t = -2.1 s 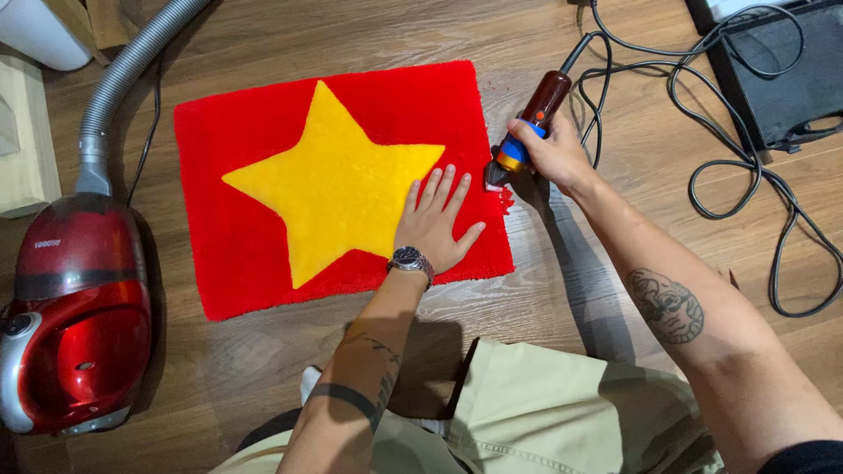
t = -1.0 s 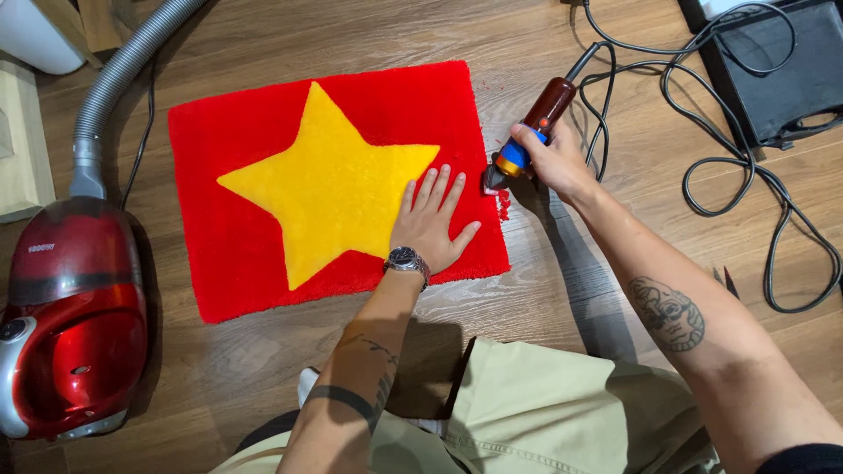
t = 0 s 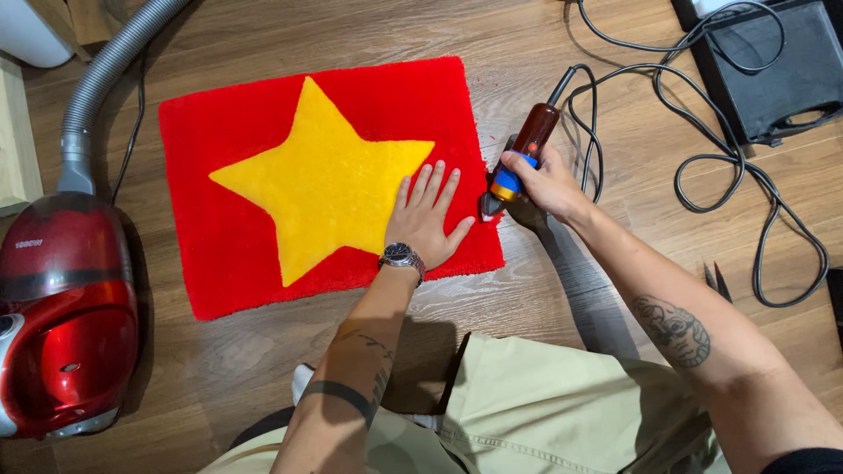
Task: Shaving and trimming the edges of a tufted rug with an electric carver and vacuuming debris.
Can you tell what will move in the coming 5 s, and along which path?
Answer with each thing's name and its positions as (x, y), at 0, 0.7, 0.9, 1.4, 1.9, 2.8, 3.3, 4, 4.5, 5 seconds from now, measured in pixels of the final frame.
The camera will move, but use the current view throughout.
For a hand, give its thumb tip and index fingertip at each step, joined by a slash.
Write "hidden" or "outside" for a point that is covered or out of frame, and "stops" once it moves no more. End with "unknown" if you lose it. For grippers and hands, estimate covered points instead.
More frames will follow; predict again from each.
maroon electric rug trimmer with blue band: (520, 158) (520, 150) (521, 161) (520, 175) (516, 192) (525, 180) (528, 196) (540, 204) (546, 220) (585, 188)
right hand: (502, 151)/(512, 159) (497, 144)/(509, 150) (498, 155)/(510, 160) (493, 172)/(507, 177) (491, 191)/(504, 193) (497, 179)/(513, 180) (503, 195)/(519, 196) (518, 201)/(536, 202) (525, 213)/(542, 218) (583, 168)/(596, 182)

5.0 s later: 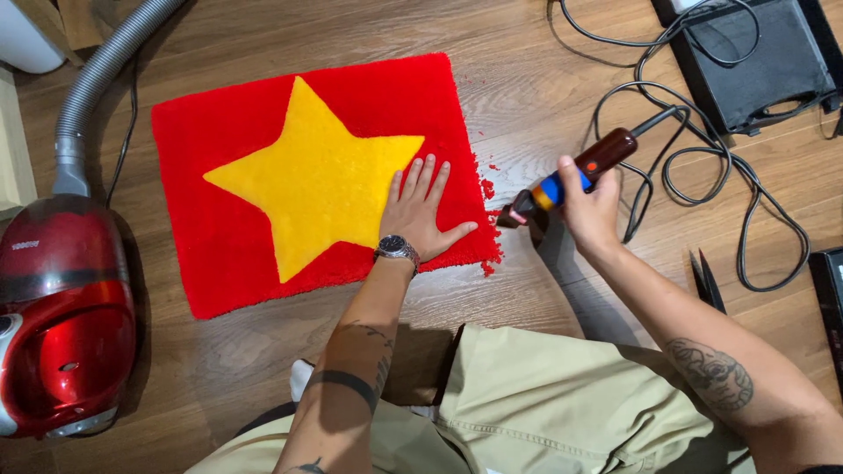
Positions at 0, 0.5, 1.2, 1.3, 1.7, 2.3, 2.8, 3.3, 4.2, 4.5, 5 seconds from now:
maroon electric rug trimmer with blue band: (569, 176) (569, 168) (529, 162) (526, 159) (519, 158) (516, 165) (518, 162) (518, 168) (520, 171) (521, 178) (520, 188)
right hand: (566, 157)/(579, 170) (571, 144)/(574, 159) (523, 144)/(527, 155) (518, 144)/(523, 153) (510, 147)/(516, 152) (507, 159)/(514, 162) (510, 154)/(516, 156) (508, 164)/(515, 165) (511, 164)/(518, 167) (513, 172)/(519, 175) (512, 182)/(518, 183)

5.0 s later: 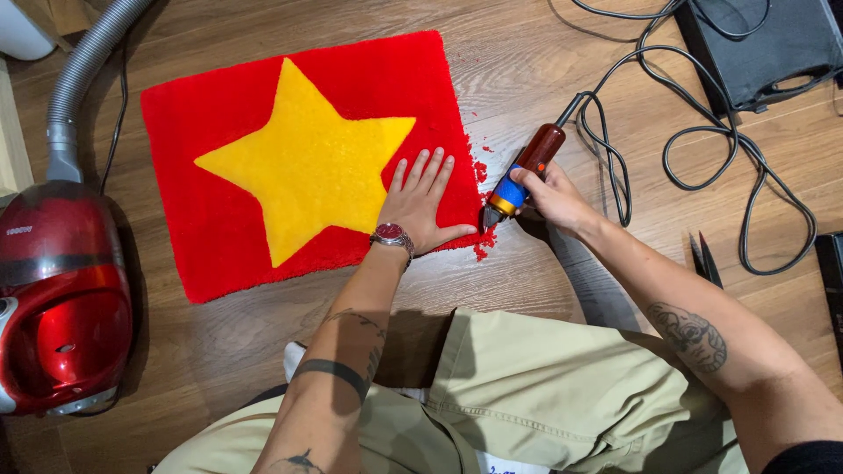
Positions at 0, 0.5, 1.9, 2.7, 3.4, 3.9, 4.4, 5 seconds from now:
maroon electric rug trimmer with blue band: (522, 176) (524, 163) (517, 140) (516, 144) (516, 141) (522, 124) (509, 130) (508, 125)
right hand: (513, 170)/(520, 171) (513, 155)/(520, 159) (506, 129)/(514, 133) (504, 131)/(511, 134) (503, 135)/(509, 134) (511, 112)/(520, 117) (494, 122)/(507, 123) (491, 118)/(506, 120)

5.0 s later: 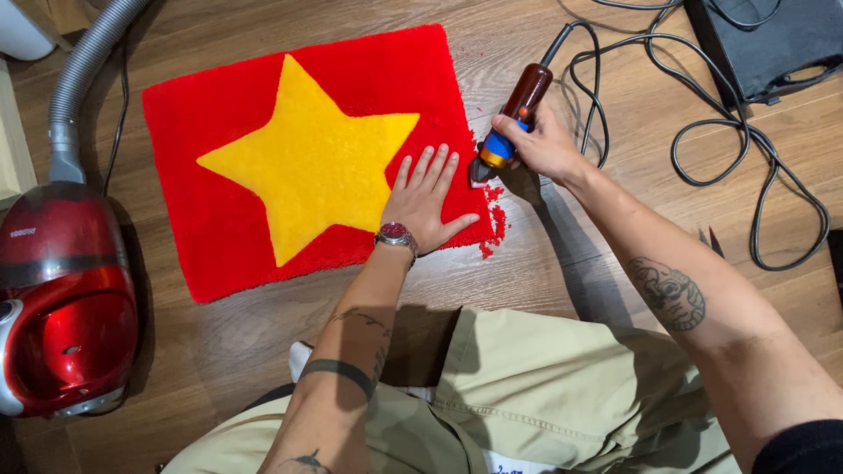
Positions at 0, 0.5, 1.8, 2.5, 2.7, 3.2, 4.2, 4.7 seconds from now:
maroon electric rug trimmer with blue band: (511, 122) (513, 139) (540, 122) (512, 93) (509, 97) (504, 87) (496, 117) (496, 93)
left hand: (476, 216)/(457, 159) (458, 198)/(456, 158) stops
right hand: (494, 115)/(509, 117) (494, 133)/(509, 132) (524, 108)/(539, 116) (489, 88)/(515, 82) (485, 92)/(511, 86) (480, 80)/(507, 78) (470, 115)/(497, 104) (475, 90)/(505, 77)

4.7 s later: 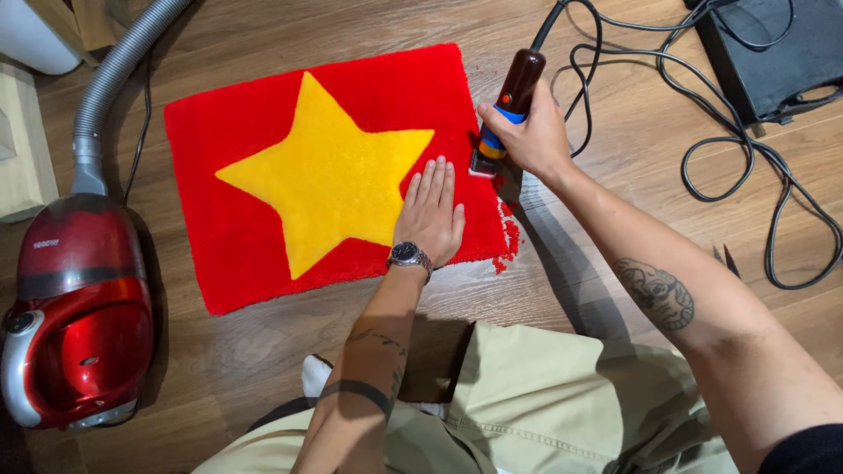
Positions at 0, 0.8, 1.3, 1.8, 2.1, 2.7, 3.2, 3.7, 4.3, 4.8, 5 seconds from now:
maroon electric rug trimmer with blue band: (507, 112) (500, 113) (494, 138) (501, 132) (501, 144) (499, 161) (497, 176) (534, 153) (525, 152) (525, 159) (524, 164)
right hand: (487, 108)/(515, 97) (479, 112)/(504, 96) (463, 141)/(495, 122) (472, 132)/(502, 114) (471, 146)/(502, 126) (470, 164)/(501, 147) (467, 179)/(499, 161) (506, 152)/(535, 139) (509, 141)/(528, 140) (507, 150)/(523, 150) (503, 156)/(519, 156)

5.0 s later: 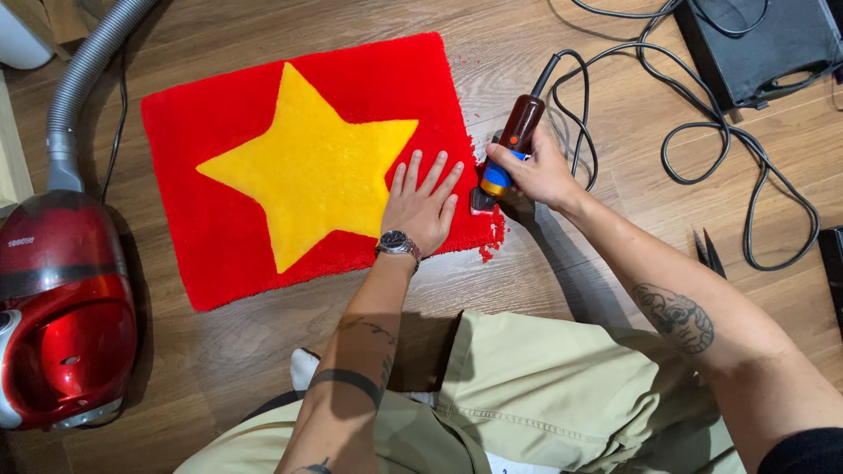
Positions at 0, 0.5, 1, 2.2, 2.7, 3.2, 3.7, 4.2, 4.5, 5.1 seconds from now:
maroon electric rug trimmer with blue band: (508, 153) (508, 168) (515, 166) (510, 191) (520, 141) (510, 145) (509, 147) (504, 153) (503, 152) (492, 150)
right hand: (487, 145)/(503, 146) (486, 163)/(506, 161) (495, 161)/(520, 155) (484, 187)/(515, 174) (494, 136)/(520, 134) (485, 152)/(515, 127) (486, 150)/(517, 128) (477, 163)/(511, 137) (474, 161)/(510, 131) (468, 160)/(503, 124)

